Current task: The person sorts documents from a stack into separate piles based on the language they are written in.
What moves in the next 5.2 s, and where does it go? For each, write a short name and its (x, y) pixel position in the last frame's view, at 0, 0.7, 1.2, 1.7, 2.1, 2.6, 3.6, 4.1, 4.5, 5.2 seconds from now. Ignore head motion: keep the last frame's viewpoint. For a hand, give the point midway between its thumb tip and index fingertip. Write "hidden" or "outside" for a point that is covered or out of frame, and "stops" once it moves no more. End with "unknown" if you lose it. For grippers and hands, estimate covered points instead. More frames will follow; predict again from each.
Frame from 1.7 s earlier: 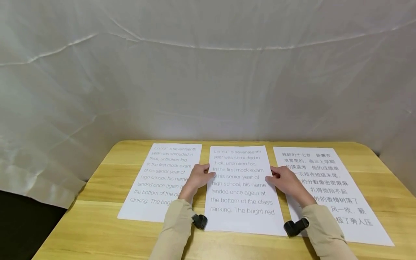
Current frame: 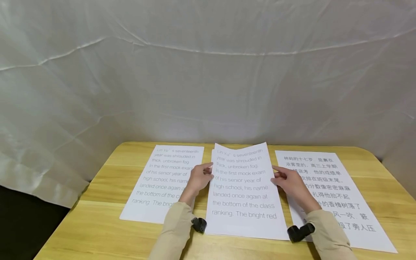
white sheet with English text: (243, 186) (244, 182) (241, 183) (225, 182) (213, 179) (196, 178) (175, 178) (168, 179) stops
left hand: (214, 169) (211, 164) (208, 165) (197, 164) (185, 164) (171, 164) (150, 164) (145, 166) stops
right hand: (273, 173) (277, 166) (274, 170) (259, 170) (245, 167) (229, 168) (206, 166) (199, 168) stops

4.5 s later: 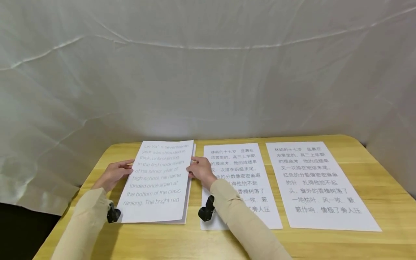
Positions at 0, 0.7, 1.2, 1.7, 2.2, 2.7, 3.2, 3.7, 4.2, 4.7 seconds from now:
left hand: (135, 166) (136, 167) (132, 165) (146, 160) (182, 162) (201, 160) (205, 163) (206, 168) (206, 173) (208, 168)
right hand: (190, 163) (191, 166) (194, 161) (208, 160) (230, 156) (250, 154) (262, 158) (265, 164) (263, 168) (263, 167)

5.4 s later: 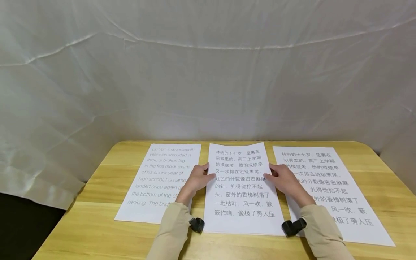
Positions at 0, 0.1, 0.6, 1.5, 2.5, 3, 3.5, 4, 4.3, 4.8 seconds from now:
white sheet with Chinese text: (240, 184) (240, 184) (240, 184) (237, 179) (249, 185) (269, 186) (269, 186) (286, 186) (296, 185) (303, 186)
left hand: (213, 169) (214, 169) (213, 166) (205, 163) (215, 167) (232, 170) (234, 169) (249, 168) (259, 168) (265, 171)
right hand: (268, 169) (268, 169) (270, 169) (270, 163) (283, 168) (298, 169) (300, 168) (319, 168) (330, 168) (339, 169)

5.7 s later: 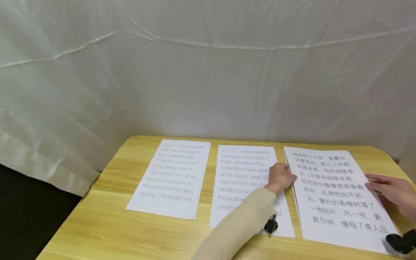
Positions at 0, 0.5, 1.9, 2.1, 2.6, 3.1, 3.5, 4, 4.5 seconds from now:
left hand: (294, 174) (296, 173) (242, 158) (234, 157) (223, 161) (222, 167) (218, 174) (219, 175) (223, 171)
right hand: (371, 178) (368, 176) (295, 161) (288, 162) (279, 166) (281, 171) stops

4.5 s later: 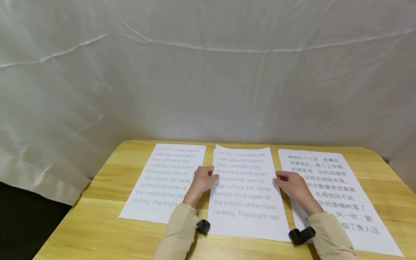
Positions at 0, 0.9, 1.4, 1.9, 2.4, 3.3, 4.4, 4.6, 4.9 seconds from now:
white sheet with English text: (246, 188) (244, 180) (248, 187) (239, 185) (220, 182) (186, 178) (169, 180) stops
left hand: (219, 174) (211, 167) (214, 168) (206, 169) (191, 167) (159, 164) (144, 165) stops
right hand: (276, 176) (278, 169) (283, 176) (274, 175) (254, 173) (218, 167) (199, 172) stops

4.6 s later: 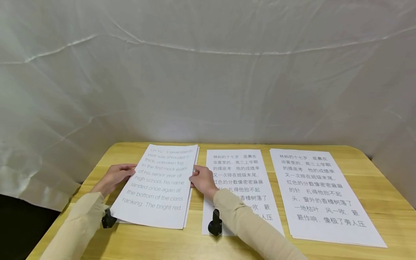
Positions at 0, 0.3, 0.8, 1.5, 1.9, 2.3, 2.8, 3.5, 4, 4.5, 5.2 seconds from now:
left hand: (138, 169) (137, 169) (127, 170) (145, 160) (171, 157) (194, 157) (206, 159) (210, 170) (209, 179) (213, 176) (210, 169)
right hand: (192, 174) (193, 172) (194, 172) (213, 159) (228, 156) (243, 159) (258, 165) (265, 171) (267, 183) (266, 179) (266, 178)

